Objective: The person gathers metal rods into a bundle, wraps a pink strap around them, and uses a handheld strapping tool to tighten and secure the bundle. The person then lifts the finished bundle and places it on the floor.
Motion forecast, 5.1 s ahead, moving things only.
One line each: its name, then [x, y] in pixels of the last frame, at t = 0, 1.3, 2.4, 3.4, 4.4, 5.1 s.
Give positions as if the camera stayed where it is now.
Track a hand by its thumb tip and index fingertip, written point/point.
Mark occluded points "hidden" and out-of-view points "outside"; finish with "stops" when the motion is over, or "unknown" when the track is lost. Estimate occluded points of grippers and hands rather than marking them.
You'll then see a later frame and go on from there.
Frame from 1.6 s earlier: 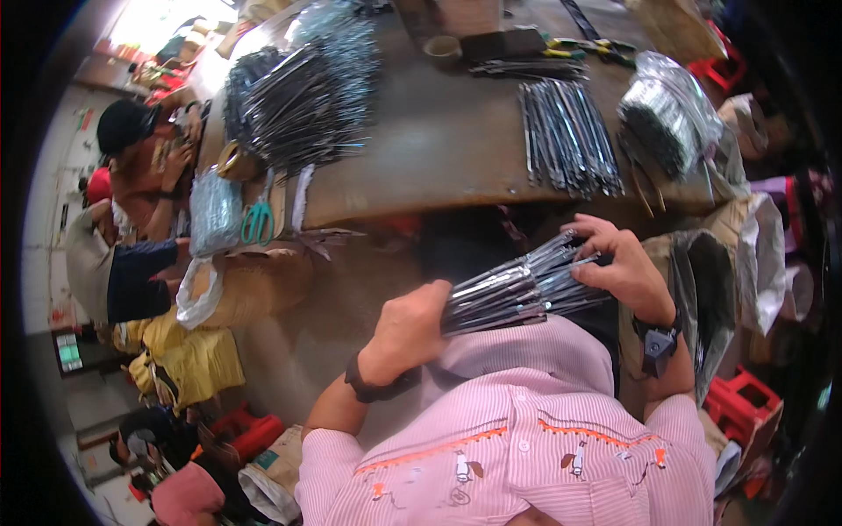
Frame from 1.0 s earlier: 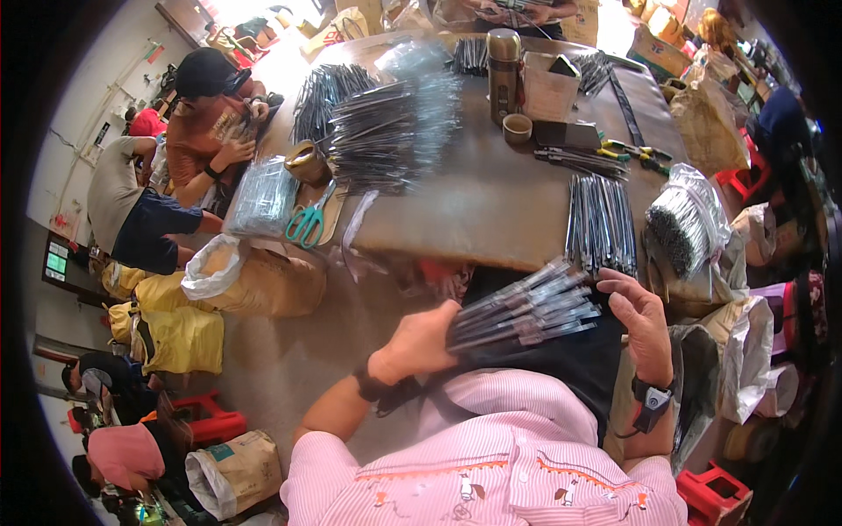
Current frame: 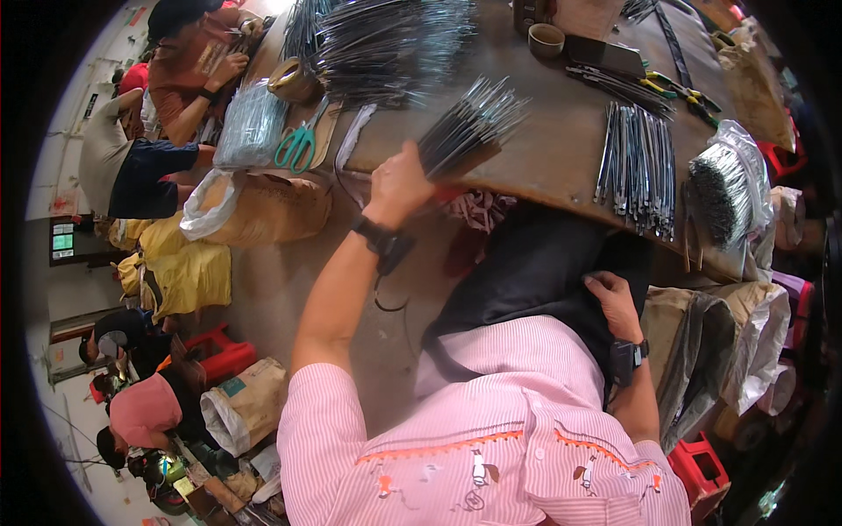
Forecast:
small bunch of metal rods: [463, 130] [458, 135] [473, 165] [393, 50] [404, 24] [409, 22]
left hand: [427, 181]/[410, 156] [421, 187]/[406, 160] [427, 208]/[416, 186] [330, 88]/[331, 65] [348, 36]/[356, 26] [359, 38]/[368, 26]
right hand: [588, 278]/[584, 279] [577, 283]/[575, 287] [574, 193]/[577, 188] [538, 227]/[573, 166] [393, 240]/[393, 233] [360, 203]/[362, 208]

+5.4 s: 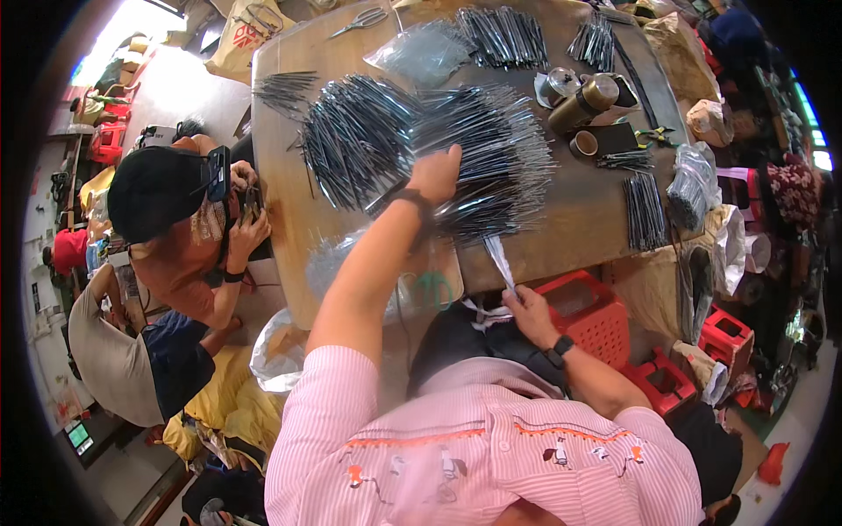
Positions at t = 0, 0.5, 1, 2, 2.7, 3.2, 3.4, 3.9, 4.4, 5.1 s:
pink strap: [501, 266] [529, 230] [491, 157] [486, 142] [476, 143] [471, 137] [475, 143] stops
left hand: [447, 176]/[450, 160] [451, 172]/[454, 157] [456, 176]/[460, 165] [465, 211]/[456, 160] [467, 122]/[462, 121] [453, 110]/[452, 110] [456, 115]/[454, 113] [455, 116]/[450, 107] [465, 115]/[457, 106] [467, 128]/[461, 135]
right hand: [506, 294]/[510, 300] [552, 220]/[560, 210] [496, 82]/[492, 77] [472, 79]/[469, 75] [430, 62]/[434, 70] [451, 115]/[453, 110] [450, 118]/[451, 113] [450, 122]/[455, 115] [453, 120]/[453, 113] [465, 108]/[459, 105]

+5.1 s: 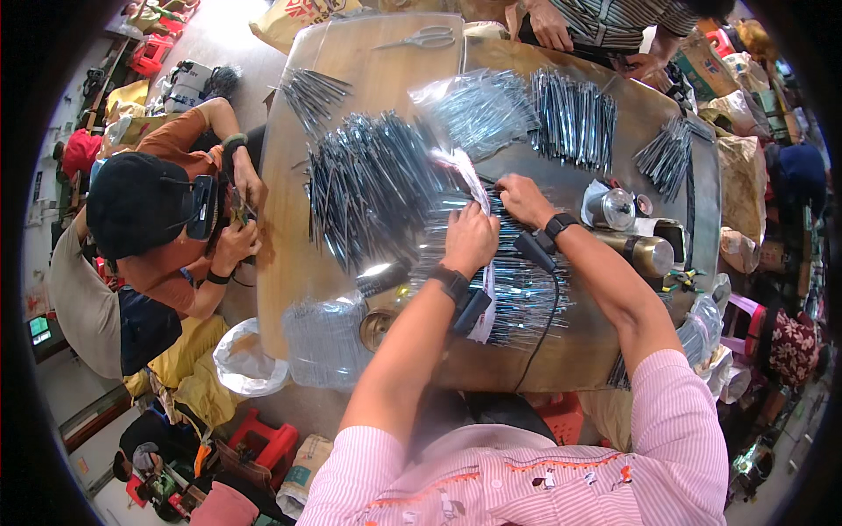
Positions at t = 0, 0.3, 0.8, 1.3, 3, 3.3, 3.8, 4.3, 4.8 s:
large bundle of metal rods: [495, 263] [495, 263] [495, 263] [495, 263] [495, 263] [495, 263] [492, 272] [491, 276] [486, 286]
left hand: [492, 224]/[484, 225] [492, 224]/[483, 230] [493, 221]/[485, 215] [494, 221]/[484, 218] [499, 224]/[490, 208] [499, 223]/[491, 206] [500, 222]/[492, 204] [506, 228]/[493, 195] [506, 222]/[506, 203]
right hand: [500, 195]/[495, 187] [501, 204]/[502, 199] [503, 194]/[495, 194] [502, 181]/[498, 181] [478, 184]/[478, 167] [497, 177]/[494, 175] [479, 186]/[489, 188] [510, 193]/[513, 182] [518, 223]/[525, 207]

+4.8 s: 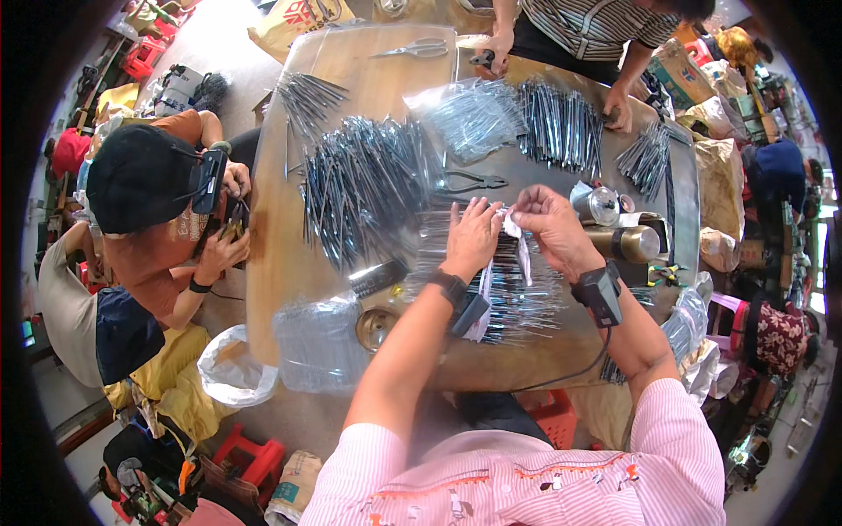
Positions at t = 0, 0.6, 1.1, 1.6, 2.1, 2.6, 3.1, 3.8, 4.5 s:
large bundle of metal rods: [487, 274] [491, 273] [486, 274] [491, 278] [483, 289] [481, 289] [482, 290] [506, 308] [505, 314]
pink strap: [489, 267] [492, 265] [491, 269] [502, 270] [504, 280] [503, 280] [501, 294] [517, 306] [526, 318]
left hand: [498, 220]/[497, 203] [501, 213]/[497, 214] [508, 225]/[485, 194] [530, 265]/[491, 222] [473, 240]/[462, 215] [403, 226]/[394, 224] [520, 296]/[494, 215] [529, 334]/[498, 260] [508, 354]/[506, 273]
right hand: [514, 215]/[520, 200] [535, 169]/[533, 165] [496, 179]/[493, 191] [536, 172]/[533, 188] [539, 200]/[529, 212] [541, 193]/[534, 210] [551, 189]/[551, 209] [519, 374]/[512, 381] [567, 337]/[544, 348]

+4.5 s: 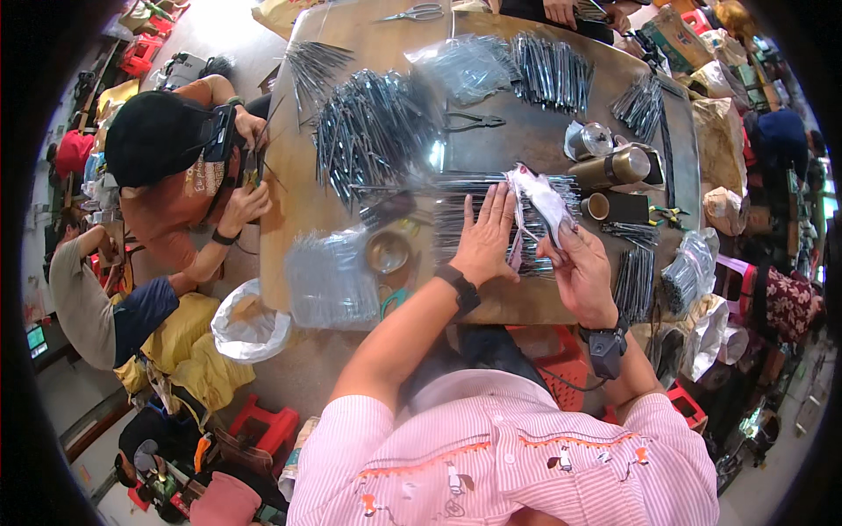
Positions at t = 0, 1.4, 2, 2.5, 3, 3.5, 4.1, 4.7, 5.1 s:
large bundle of metal rods: [507, 226] [509, 229] [507, 218] [507, 212] [506, 205] [507, 205] [507, 205] [503, 223] [501, 229]
pink strap: [522, 210] [516, 236] [513, 221] [514, 214] [516, 215] [515, 208] [519, 201] [510, 217] [511, 224]
left hand: [514, 278]/[507, 196] [523, 235]/[526, 241] [516, 222]/[524, 228] [518, 228]/[526, 227] [511, 215]/[515, 220] [510, 210]/[516, 217] [503, 178]/[517, 200] [524, 281]/[516, 286] [536, 293]/[515, 307]
right hand: [563, 226]/[543, 240] [515, 326]/[515, 313] [511, 254]/[520, 260] [524, 240]/[518, 246] [529, 228]/[524, 235] [547, 211]/[545, 224] [556, 136]/[547, 146] [503, 141]/[505, 152] [515, 146]/[516, 166]

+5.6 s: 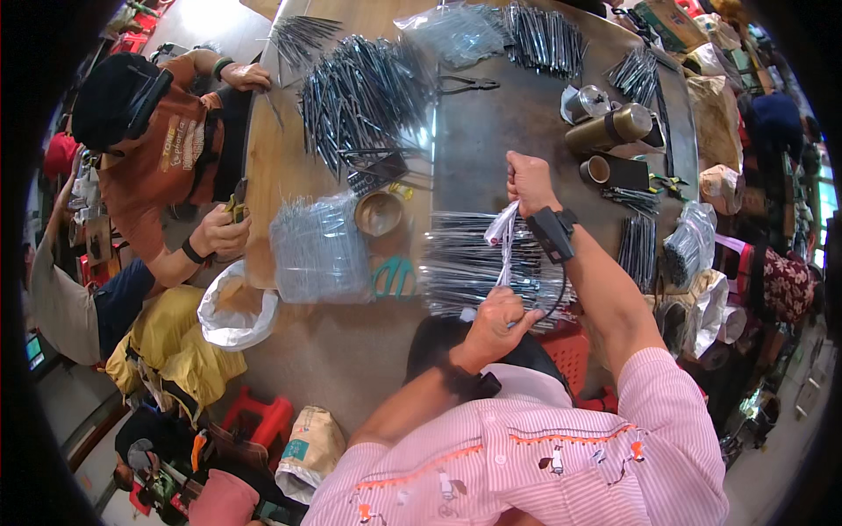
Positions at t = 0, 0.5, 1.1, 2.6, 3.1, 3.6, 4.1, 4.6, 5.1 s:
large bundle of metal rods: [497, 266] [500, 254] [504, 246] [499, 247] [498, 209] [502, 238] [495, 208] [498, 219] [494, 201]
pink strap: [507, 239] [517, 238] [519, 226] [525, 233] [511, 166] [521, 214] [514, 181] [518, 197] [512, 177]
left hand: [539, 315]/[514, 325] [551, 300]/[529, 309] [552, 288]/[534, 298] [551, 270]/[540, 278] [536, 183]/[533, 188] [544, 246]/[528, 266] [539, 198]/[531, 212] [541, 216]/[528, 237] [541, 195]/[532, 208]
right hand: [508, 155]/[511, 173] [503, 162]/[502, 173] [542, 96]/[558, 85] [499, 174]/[501, 169] [480, 119]/[485, 125] [495, 138]/[497, 140] [481, 117]/[482, 121] [485, 118]/[489, 122] [480, 107]/[481, 111]

